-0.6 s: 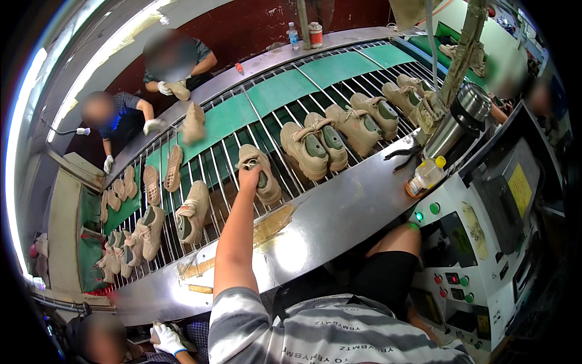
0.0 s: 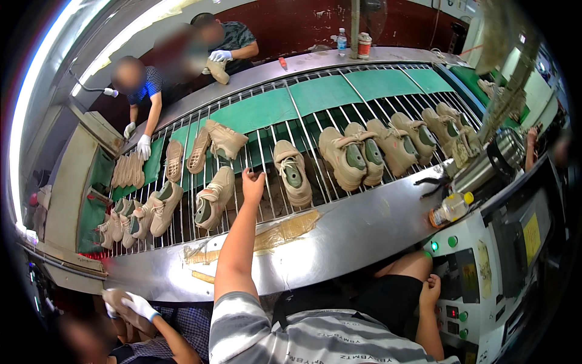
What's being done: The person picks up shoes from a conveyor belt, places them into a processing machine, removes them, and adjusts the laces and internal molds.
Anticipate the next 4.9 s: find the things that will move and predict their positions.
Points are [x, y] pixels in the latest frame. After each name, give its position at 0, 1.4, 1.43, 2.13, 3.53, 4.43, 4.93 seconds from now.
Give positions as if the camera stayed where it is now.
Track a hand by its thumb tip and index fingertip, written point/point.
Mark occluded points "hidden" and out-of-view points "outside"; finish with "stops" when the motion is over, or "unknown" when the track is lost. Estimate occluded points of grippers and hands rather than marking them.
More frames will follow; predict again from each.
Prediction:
beige sneaker with green last: [225, 139] [247, 152] [248, 161] [392, 303] outside [518, 319] [519, 319]
left hand: [264, 172]/[248, 167] [233, 161]/[232, 159] [235, 173]/[233, 169] [349, 309]/[345, 291] [399, 309]/[398, 306] [404, 300]/[401, 299] [405, 301]/[402, 300]
right hand: [425, 283]/[429, 277] [365, 250]/[364, 248] [365, 250]/[364, 248] [404, 302]/[381, 289] outside/[463, 350] [523, 312]/[529, 312] [522, 314]/[529, 315]

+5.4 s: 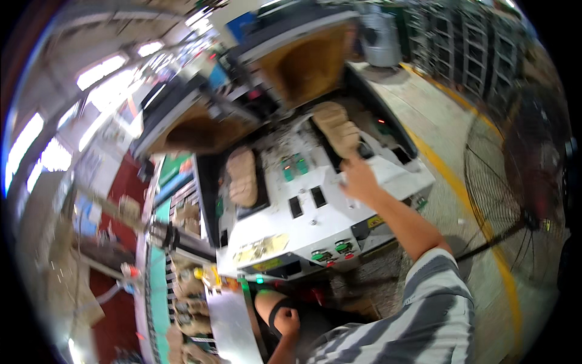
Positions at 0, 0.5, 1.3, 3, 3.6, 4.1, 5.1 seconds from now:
beige sneaker with green last: [242, 177] [242, 177] [242, 177] [253, 150] [218, 307] outside [200, 363]
beige sneaker: [174, 344] [174, 344] [174, 344] [174, 344] [174, 344] [174, 344] [150, 327]
left hand: [292, 310]/[291, 312] [286, 313]/[283, 315] [298, 311]/[296, 314] outside outside outside [196, 362]/outside
right hand: [341, 184]/[342, 164] [327, 166]/[328, 154] [365, 156]/[366, 142] [249, 172]/[264, 148] [221, 318]/[213, 313] [176, 346]/[182, 340] [152, 307]/[157, 314]

